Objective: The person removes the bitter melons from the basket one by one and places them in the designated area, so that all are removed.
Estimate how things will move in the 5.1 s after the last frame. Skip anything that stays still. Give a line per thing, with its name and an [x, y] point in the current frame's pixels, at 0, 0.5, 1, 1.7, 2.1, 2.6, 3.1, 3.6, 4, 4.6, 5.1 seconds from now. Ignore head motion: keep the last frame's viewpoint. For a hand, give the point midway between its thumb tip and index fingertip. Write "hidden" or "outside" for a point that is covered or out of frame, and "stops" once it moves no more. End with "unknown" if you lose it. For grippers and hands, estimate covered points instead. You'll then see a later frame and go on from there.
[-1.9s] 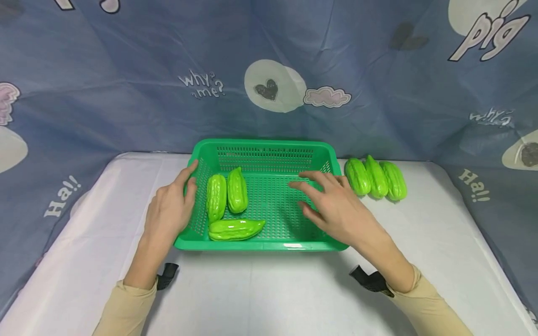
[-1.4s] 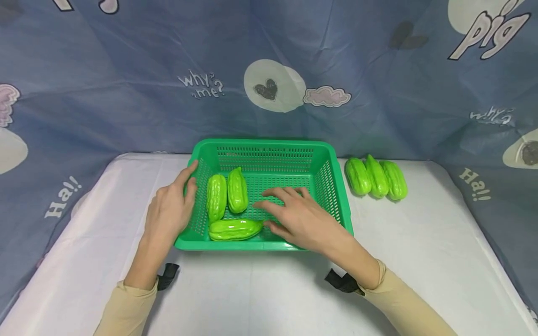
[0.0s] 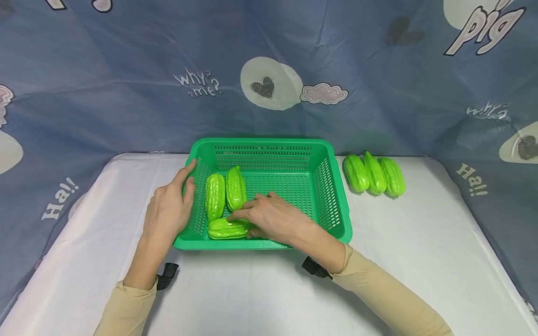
green bitter melon: [233, 229] [242, 225] [249, 220] [258, 206] [262, 206] [265, 202] [272, 190] [301, 176] [329, 175] [365, 187] [365, 208]
right hand: [232, 230] [240, 218] [242, 214] [245, 216] [248, 215] [252, 213] [257, 203] [285, 184] [312, 178] [348, 185] [348, 205]

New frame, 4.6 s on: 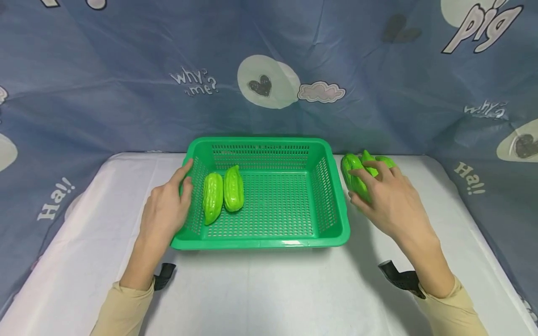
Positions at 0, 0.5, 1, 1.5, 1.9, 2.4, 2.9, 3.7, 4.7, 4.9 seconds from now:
green bitter melon: [363, 186] [363, 205] [363, 211] [362, 212] [362, 212] [364, 208] stops
right hand: [346, 184] [346, 204] [345, 207] [344, 206] [344, 203] [340, 193] [317, 177] [258, 171] [222, 196] [225, 194]

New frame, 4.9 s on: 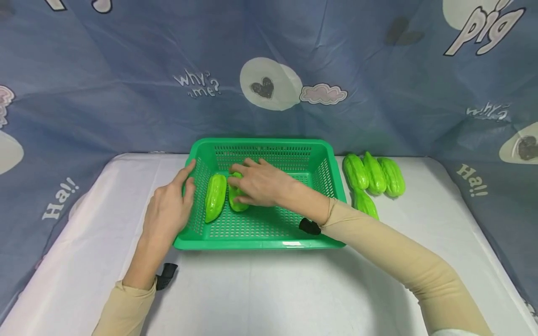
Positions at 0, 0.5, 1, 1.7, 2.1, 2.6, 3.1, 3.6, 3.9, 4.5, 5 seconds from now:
green bitter melon: [237, 191] [244, 190] [245, 186] [249, 183] [254, 182] [278, 173] [304, 180] [338, 180] [356, 179] [386, 188] [395, 210]
right hand: [227, 195] [234, 194] [237, 193] [238, 192] [242, 191] [266, 183] [293, 192] [323, 189] [338, 188] [369, 192] [378, 200]

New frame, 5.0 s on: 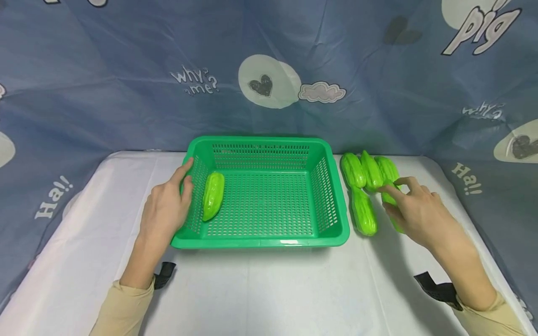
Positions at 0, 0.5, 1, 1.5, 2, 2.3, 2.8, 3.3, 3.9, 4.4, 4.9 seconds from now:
green bitter melon: [393, 208] [389, 220] [388, 220] [385, 219] [385, 220] [385, 220] [383, 213] stops
right hand: [376, 199] [370, 207] [370, 209] [366, 207] [366, 207] [368, 207] [359, 201] [321, 179] [265, 172] [232, 173] [214, 188]

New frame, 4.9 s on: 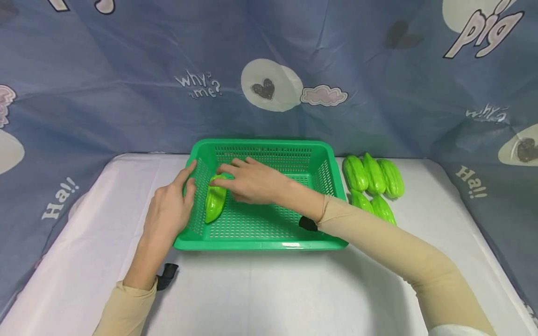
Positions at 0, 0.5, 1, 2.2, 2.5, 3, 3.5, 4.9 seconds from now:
green bitter melon: [215, 199] [217, 198] [221, 200] [238, 196] [238, 194] [238, 192] [245, 181] [319, 168]
right hand: [217, 190] [216, 197] [217, 200] [229, 199] [229, 194] [227, 193] [234, 183] [303, 170]

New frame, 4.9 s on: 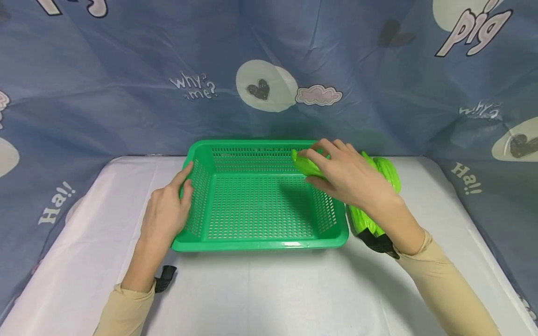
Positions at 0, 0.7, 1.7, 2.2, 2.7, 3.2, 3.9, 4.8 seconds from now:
green bitter melon: [314, 167] [354, 168] [394, 192] [407, 214] [403, 220] stops
right hand: [299, 170] [336, 172] [378, 190] [389, 201] [386, 207] [386, 208] [387, 204] [377, 199]

